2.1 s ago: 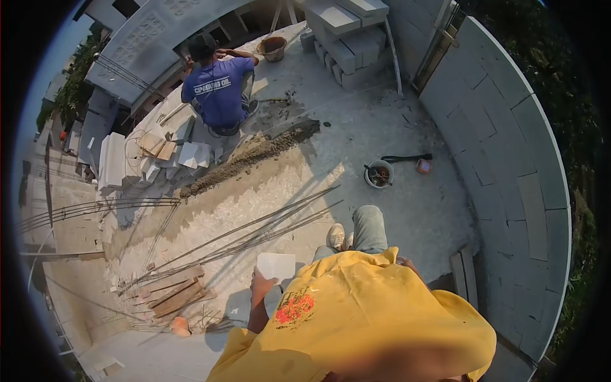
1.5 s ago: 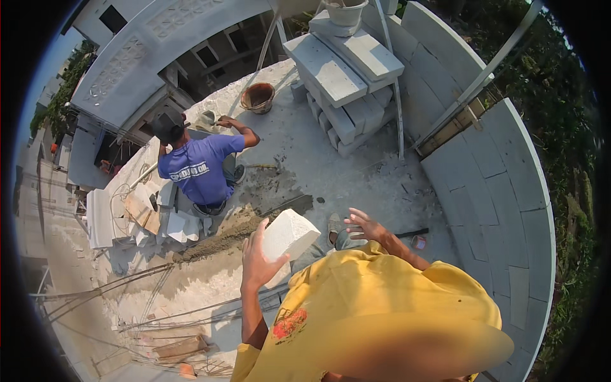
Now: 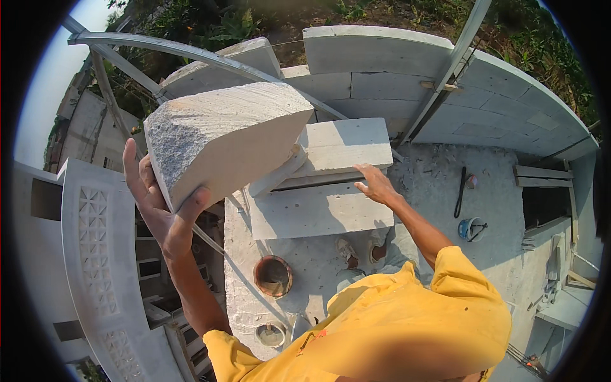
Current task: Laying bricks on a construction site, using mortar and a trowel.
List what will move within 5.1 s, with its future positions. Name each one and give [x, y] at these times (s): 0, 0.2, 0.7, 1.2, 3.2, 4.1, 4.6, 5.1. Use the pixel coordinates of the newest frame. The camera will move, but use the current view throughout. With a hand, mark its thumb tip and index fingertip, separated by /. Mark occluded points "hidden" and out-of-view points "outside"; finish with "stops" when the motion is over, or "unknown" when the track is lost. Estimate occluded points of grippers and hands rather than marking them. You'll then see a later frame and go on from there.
cut white concrete block: [227, 138] [223, 59] [258, 8] [272, 16] [143, 24] [138, 208] [143, 195] [150, 246]
wooden-handled claw hammer: hidden [287, 141] [287, 141] [287, 141] [287, 141] [278, 102] [322, 91] [299, 70]
left hand: [207, 189]/[131, 141] [203, 96]/[134, 32] [240, 15]/outside [261, 17]/outside [127, 36]/[135, 21] [143, 221]/[153, 197] [155, 193]/[168, 168] [160, 243]/[165, 224]
right hand: [358, 184]/[356, 164] [347, 179]/[344, 158] [336, 188]/[339, 164] [341, 191]/[344, 167] [329, 163]/[340, 148] [322, 126]/[322, 119] [336, 128]/[338, 121] [308, 88]/[316, 80]

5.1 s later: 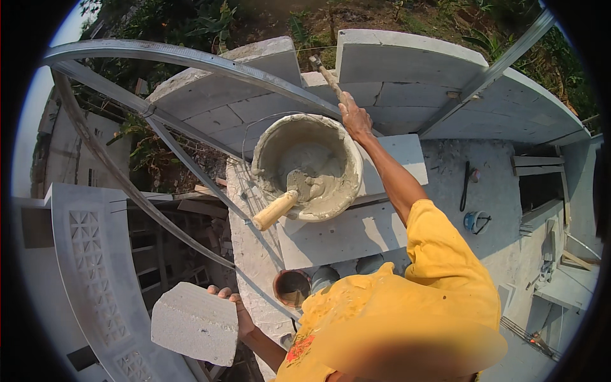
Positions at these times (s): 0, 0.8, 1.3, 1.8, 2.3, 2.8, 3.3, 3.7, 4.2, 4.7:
cut white concrete block: [195, 324] [207, 307] [219, 315] [198, 299] [215, 302] [194, 307] [163, 288] [176, 259] [185, 254] [214, 233]
wooden-handled claw hammer: [330, 80] [335, 96] [330, 90] [345, 98] [345, 88] [407, 125] [396, 186] [371, 256] stops
wooden-handled mortar trowel: [288, 198] [288, 198] [288, 198] [288, 198] [288, 198] [288, 198] [288, 198] [288, 198] [321, 164] [363, 150]
left hand: [206, 317]/[203, 293] [203, 306]/[204, 282] [208, 307]/[208, 283] [211, 296]/[214, 267] [215, 297]/[217, 272] [206, 305]/[207, 280] [187, 295]/[190, 260] [176, 313]/[168, 281] [168, 310]/[161, 279] [214, 263]/[153, 240]
right hand: [340, 102]/[347, 91] [354, 118]/[346, 100] [341, 115]/[345, 97] [357, 114]/[359, 106] [367, 103]/[356, 92] [422, 141]/[425, 133] [391, 204]/[402, 196] [343, 185]/[349, 153] [321, 159]/[324, 134] [410, 168]/[412, 151]

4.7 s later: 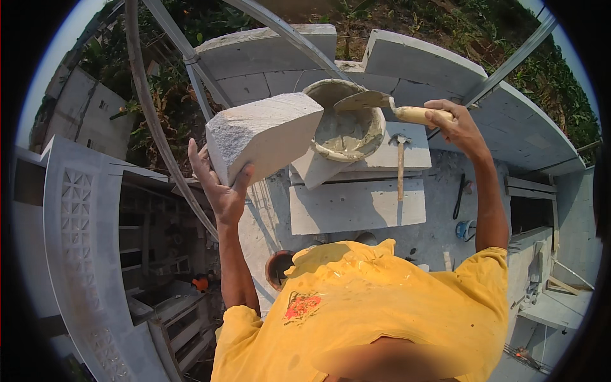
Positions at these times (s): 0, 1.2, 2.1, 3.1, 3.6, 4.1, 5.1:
cut white concrete block: [262, 137] [309, 111] [332, 147] [263, 89] [310, 91] [324, 96] [272, 103]
wooden-handled mortar trowel: [390, 105] [368, 115] [329, 95] [358, 129] [411, 93] [395, 120] [374, 114]
left hand: [254, 165]/[189, 140] [308, 144]/[235, 118] [260, 136]/[285, 110] [247, 138]/[267, 110] [284, 118]/[311, 113] [299, 125]/[330, 118] [251, 142]/[287, 131]
right hand: [428, 114]/[427, 109] [440, 157]/[412, 155] [375, 139]/[373, 112] [371, 137]/[369, 131] [432, 144]/[432, 119] [422, 139]/[420, 131] [401, 131]/[397, 119]

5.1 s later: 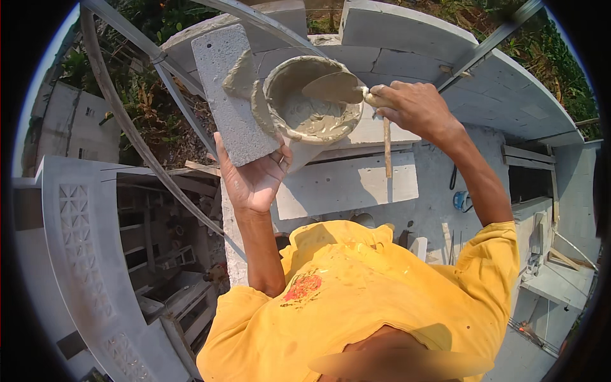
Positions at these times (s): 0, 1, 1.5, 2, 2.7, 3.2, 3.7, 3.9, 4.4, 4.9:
cut white concrete block: [236, 94] [291, 96] [298, 91] [290, 70] [281, 74] [300, 68] [288, 62] [272, 53] [314, 89] [313, 92]
wooden-handled mortar trowel: [353, 92] [353, 47] [391, 83] [348, 89] [370, 71] [361, 97] [401, 134] [443, 130] [459, 166] [445, 153]
left hand: [217, 137]/[255, 120] [265, 124]/[307, 118] [273, 126]/[315, 118] [260, 99]/[300, 98] [264, 83]/[237, 89] [263, 87]/[286, 89] [251, 81]/[273, 83] [247, 53]/[213, 50] [303, 91]/[313, 47] [299, 99]/[309, 58]
right hand: [383, 109]/[379, 96] [391, 100]/[392, 70] [416, 110]/[417, 99] [391, 123]/[380, 105] [412, 95]/[407, 75] [395, 138]/[395, 118] [412, 158]/[421, 151] [434, 161]/[448, 152] [443, 187]/[456, 178] [432, 179]/[445, 168]

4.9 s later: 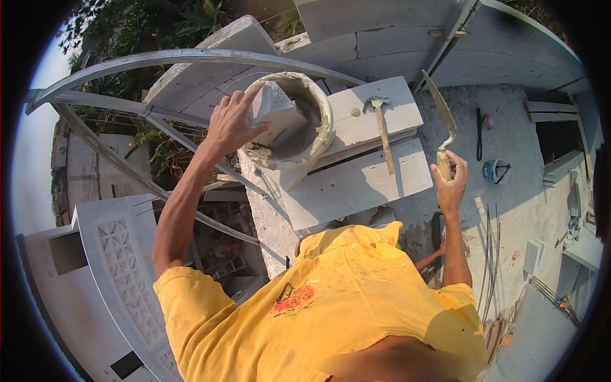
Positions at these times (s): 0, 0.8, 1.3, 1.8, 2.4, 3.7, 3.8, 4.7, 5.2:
cut white concrete block: [276, 114] [206, 122] [164, 154] [200, 144] [170, 226] [183, 250] [183, 249] [174, 188] [167, 243]
wooden-handled mortar trowel: [446, 134] [391, 122] [286, 101] [324, 116] [325, 55] [284, 36] [280, 36] [305, 127] [332, 95]
left hand: [264, 125]/[260, 81] [201, 154]/[221, 136] [181, 191]/[196, 154] [192, 189]/[202, 161] [191, 239]/[195, 207] [201, 255]/[201, 225] [201, 257]/[200, 226] [188, 234]/[191, 202] [185, 259]/[183, 227]
right hand: [436, 167]/[448, 152] [404, 166]/[413, 144] [328, 102]/[318, 101] [339, 105]/[338, 89] [335, 55]/[345, 61] [286, 57]/[296, 48] [286, 58]/[295, 49] [327, 124]/[327, 113] [362, 81]/[355, 89]

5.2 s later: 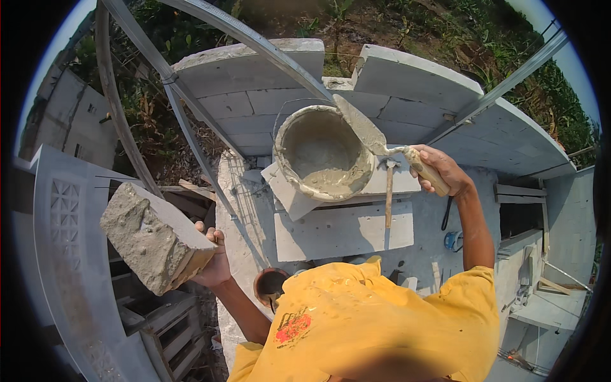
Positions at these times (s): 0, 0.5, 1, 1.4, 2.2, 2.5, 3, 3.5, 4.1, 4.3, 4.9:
cut white concrete block: [158, 238] [170, 265] [171, 273] [182, 273] [161, 294] [148, 234] outside [349, 18] [356, 21] [353, 21] [349, 38]
wooden-handled mortar trowel: [387, 148] [372, 86] [367, 89] [334, 65] [336, 79] [390, 107] [419, 210] [430, 222] [429, 225] [430, 226] [425, 223]
left hand: [177, 263]/[183, 225] [191, 284]/[194, 249] [198, 279]/[203, 247] [206, 276]/[210, 244] [190, 298]/[193, 262] [170, 267]/[174, 225] outside [344, 11]/outside [346, 14]/outside [343, 15]/outside [340, 34]/[356, 13]
right hand: [421, 147]/[404, 149] [380, 84]/[373, 91] [371, 92]/[371, 94] [317, 79]/[336, 66] [343, 79]/[336, 82] [414, 109]/[400, 116] [443, 221]/[429, 218] [447, 235]/[436, 232] [446, 238]/[435, 234] [446, 238]/[435, 235] [441, 236]/[430, 233]

